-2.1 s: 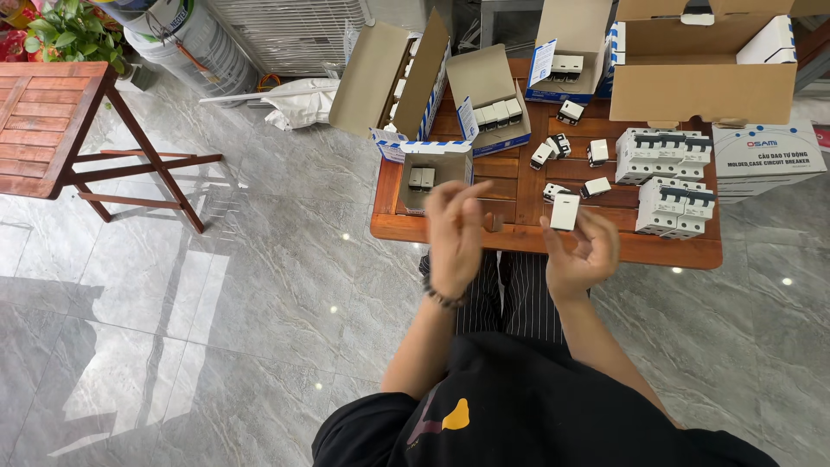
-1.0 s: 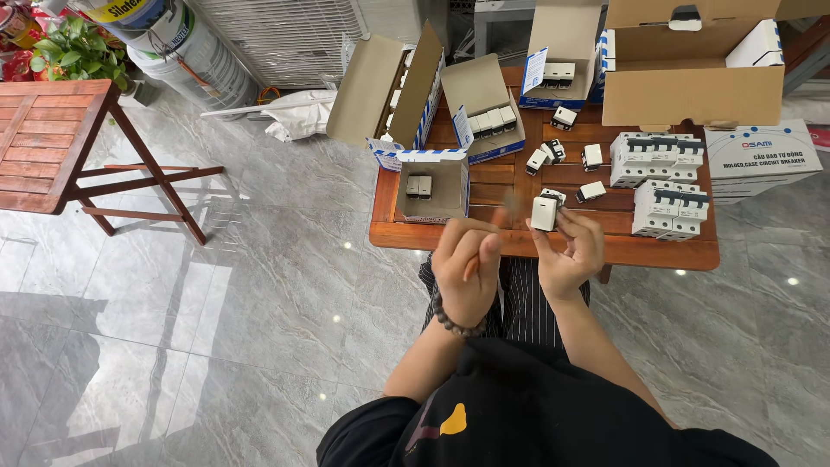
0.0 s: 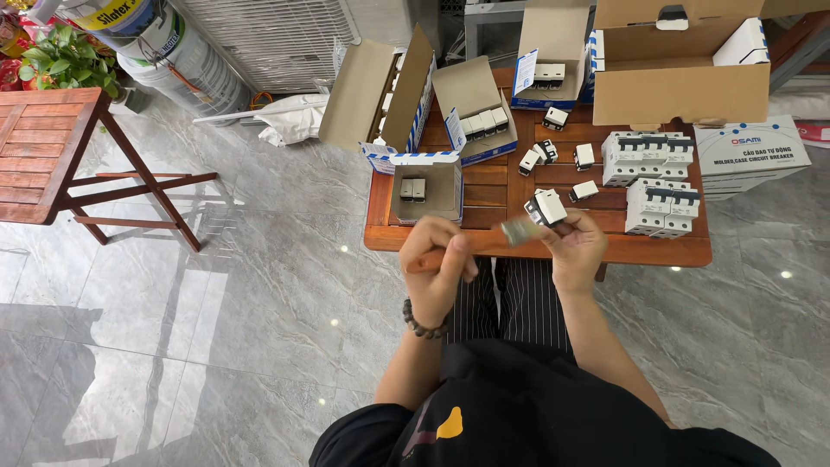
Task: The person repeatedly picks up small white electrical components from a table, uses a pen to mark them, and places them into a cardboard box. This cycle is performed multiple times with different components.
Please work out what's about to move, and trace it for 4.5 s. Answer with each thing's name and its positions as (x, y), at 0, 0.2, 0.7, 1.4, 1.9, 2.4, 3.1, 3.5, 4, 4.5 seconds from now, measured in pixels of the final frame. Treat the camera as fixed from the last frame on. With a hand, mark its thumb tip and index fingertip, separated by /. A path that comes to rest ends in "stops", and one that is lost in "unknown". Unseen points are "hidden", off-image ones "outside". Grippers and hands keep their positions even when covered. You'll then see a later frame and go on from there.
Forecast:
orange-handled paintbrush: (477, 244) (490, 246) (492, 240) (424, 201) (494, 248) (482, 239) (474, 242) (430, 208) (459, 233) (464, 236)
small white and black electrical component: (549, 208) (545, 214) (546, 214) (532, 215) (524, 219) (524, 219) (527, 222) (547, 220) stops
left hand: (459, 233)/(461, 260) (485, 236)/(476, 265) (476, 236)/(480, 258) (432, 202)/(432, 208) (493, 238)/(495, 239) (473, 223)/(455, 241) (456, 224)/(451, 251) (397, 218)/(403, 223) (428, 216)/(436, 237) (435, 216)/(445, 237)
right hand: (528, 226)/(546, 220) (525, 232)/(544, 225) (530, 232)/(546, 225) (525, 227)/(544, 208) (530, 224)/(529, 215) (529, 227)/(531, 220) (529, 229)/(531, 218) (536, 241)/(551, 212) (559, 234)/(555, 208) (555, 233)/(554, 206)

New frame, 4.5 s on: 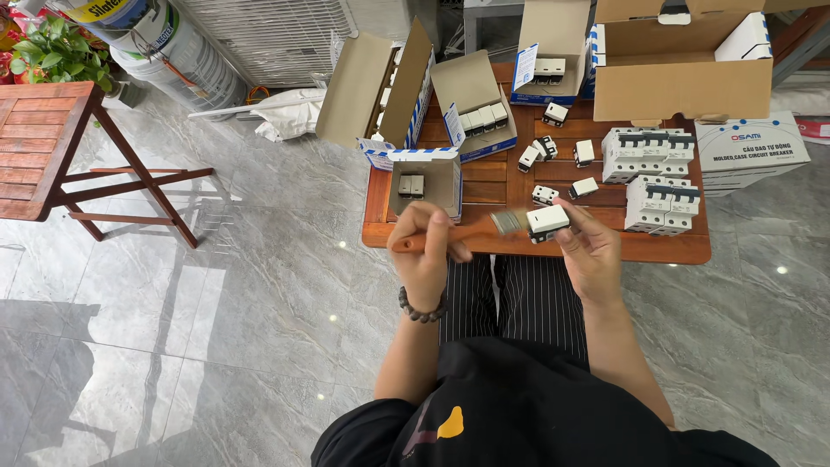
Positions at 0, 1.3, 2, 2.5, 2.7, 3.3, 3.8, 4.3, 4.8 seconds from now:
orange-handled paintbrush: (464, 232) (456, 225) (495, 255) (497, 253) (495, 249) (495, 248) (484, 244) (472, 246) (442, 265)
small white and black electrical component: (547, 222) (552, 218) (539, 241) (535, 241) (525, 250) (525, 238) (521, 240) (516, 240) (542, 219)
left hand: (436, 212)/(445, 234) (442, 194)/(442, 226) (528, 254)/(523, 220) (536, 263)/(516, 210) (523, 263)/(517, 224) (517, 250)/(516, 242) (519, 256)/(506, 221) (519, 256)/(491, 230) (389, 264)/(439, 234)
right hand: (556, 229)/(555, 202) (564, 221)/(548, 206) (547, 246)/(519, 216) (542, 252)/(525, 221) (532, 263)/(519, 226) (531, 250)/(520, 214) (540, 245)/(511, 218) (536, 235)/(516, 226) (562, 222)/(535, 211)

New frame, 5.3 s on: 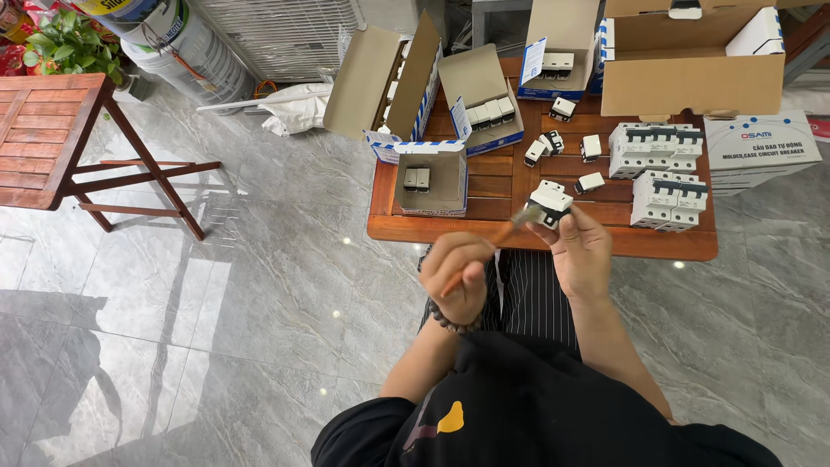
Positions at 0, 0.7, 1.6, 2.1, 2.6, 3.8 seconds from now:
orange-handled paintbrush: (492, 246) (450, 217) (515, 257) (505, 257) (500, 253) (495, 243)
left hand: (476, 268)/(490, 250) (419, 219)/(430, 222) (514, 256)/(510, 268) (503, 246)/(495, 259) (493, 243)/(496, 259) (488, 238)/(498, 245)
right hand: (561, 217)/(549, 196) (575, 209)/(544, 195) (571, 208)/(544, 200) (580, 205)/(542, 203) stops

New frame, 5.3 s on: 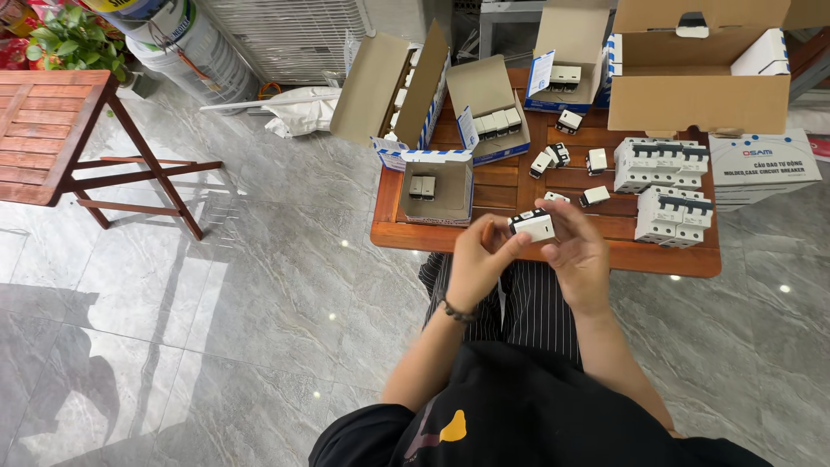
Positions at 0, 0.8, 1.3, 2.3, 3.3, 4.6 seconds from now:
orange-handled paintbrush: (497, 237) (494, 257) (475, 267) (435, 244) (394, 241) hidden
small white and black electrical component: (533, 227) (518, 234) (494, 240) (439, 230) (421, 180) (431, 179)
left hand: (528, 235)/(514, 235) (522, 245)/(512, 221) (498, 251)/(491, 225) (444, 239)/(439, 220) (402, 237)/(392, 222) (416, 232)/(404, 212)
right hand: (537, 246)/(554, 201) (543, 225)/(537, 213) (509, 249)/(516, 218) (447, 239)/(458, 221) (428, 193)/(445, 189) (439, 198)/(451, 185)

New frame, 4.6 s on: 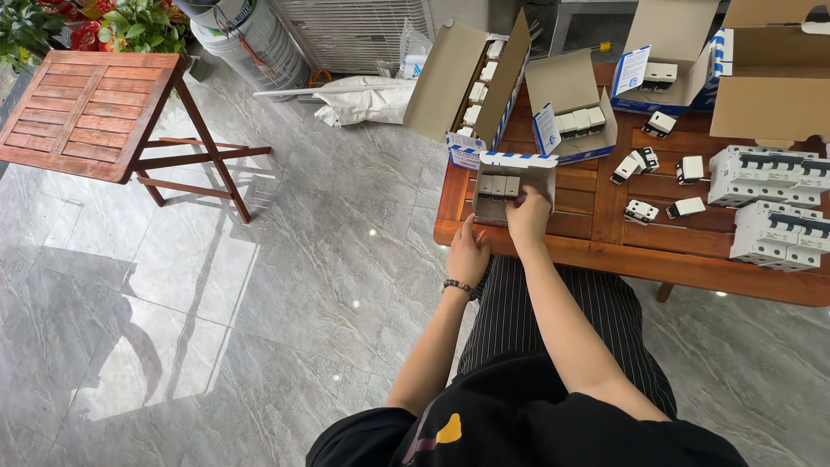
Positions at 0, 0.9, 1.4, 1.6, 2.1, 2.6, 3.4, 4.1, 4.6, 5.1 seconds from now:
orange-handled paintbrush: hidden (492, 279) (534, 288) (560, 272) (631, 274) (629, 284) (608, 264) (584, 263) (615, 285) (601, 270)
small white and black electrical component: (512, 187) (528, 195) stops
small white and black electrical component: hidden (634, 212) (661, 212) (658, 217) (637, 220) (634, 224) (643, 223) (650, 221) stops
left hand: (482, 238)/(470, 216) (501, 279)/(504, 272) (513, 258)/(536, 266) (500, 280)/(543, 270) (640, 275)/(627, 275) (658, 286)/(638, 287) (615, 255)/(608, 270) (575, 254)/(564, 273) (617, 266)/(600, 289) (593, 259)/(583, 283)
right hand: (507, 204)/(520, 191) (624, 219)/(639, 207) (674, 217)/(652, 191) (668, 224)/(655, 192) (646, 230)/(644, 197) (645, 232)/(640, 200) (653, 231)/(647, 199) (659, 232)/(644, 215) (649, 235)/(644, 218) (635, 239)/(664, 231)

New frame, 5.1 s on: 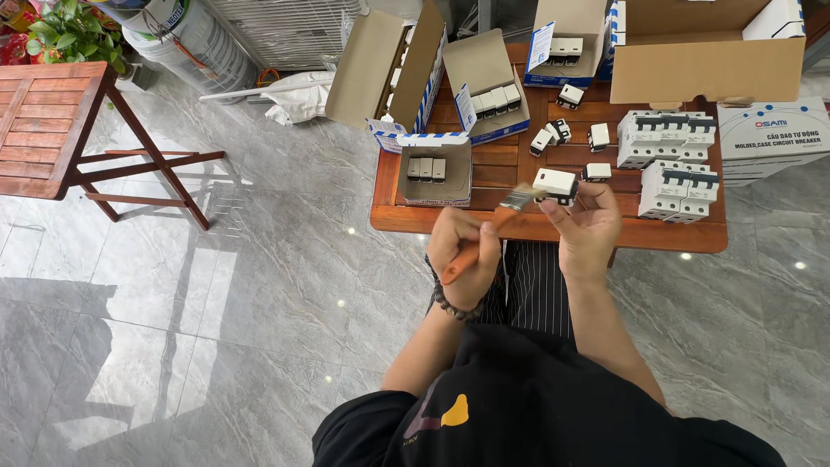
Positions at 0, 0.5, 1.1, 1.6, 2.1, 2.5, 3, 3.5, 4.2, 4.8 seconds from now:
orange-handled paintbrush: (490, 231) (519, 244) (502, 231) (467, 216) (486, 212) (485, 219) (459, 206) (469, 216) (480, 220) (459, 211)
left hand: (481, 220)/(478, 245) (520, 242)/(505, 261) (506, 227)/(483, 216) (469, 208)/(459, 193) (486, 211)/(481, 208) (488, 218)/(484, 220) (452, 210)/(452, 211) (461, 213)/(461, 211) (476, 218)/(476, 220) (453, 216)/(455, 216)
right hand: (542, 202)/(568, 192) (533, 202)/(565, 194) (543, 204)/(571, 190) (561, 193)/(565, 176) (563, 199)/(541, 173) (561, 202)/(534, 176) (560, 198)/(536, 170) (558, 194)/(534, 188) (553, 200)/(530, 188) (567, 195)/(537, 184)

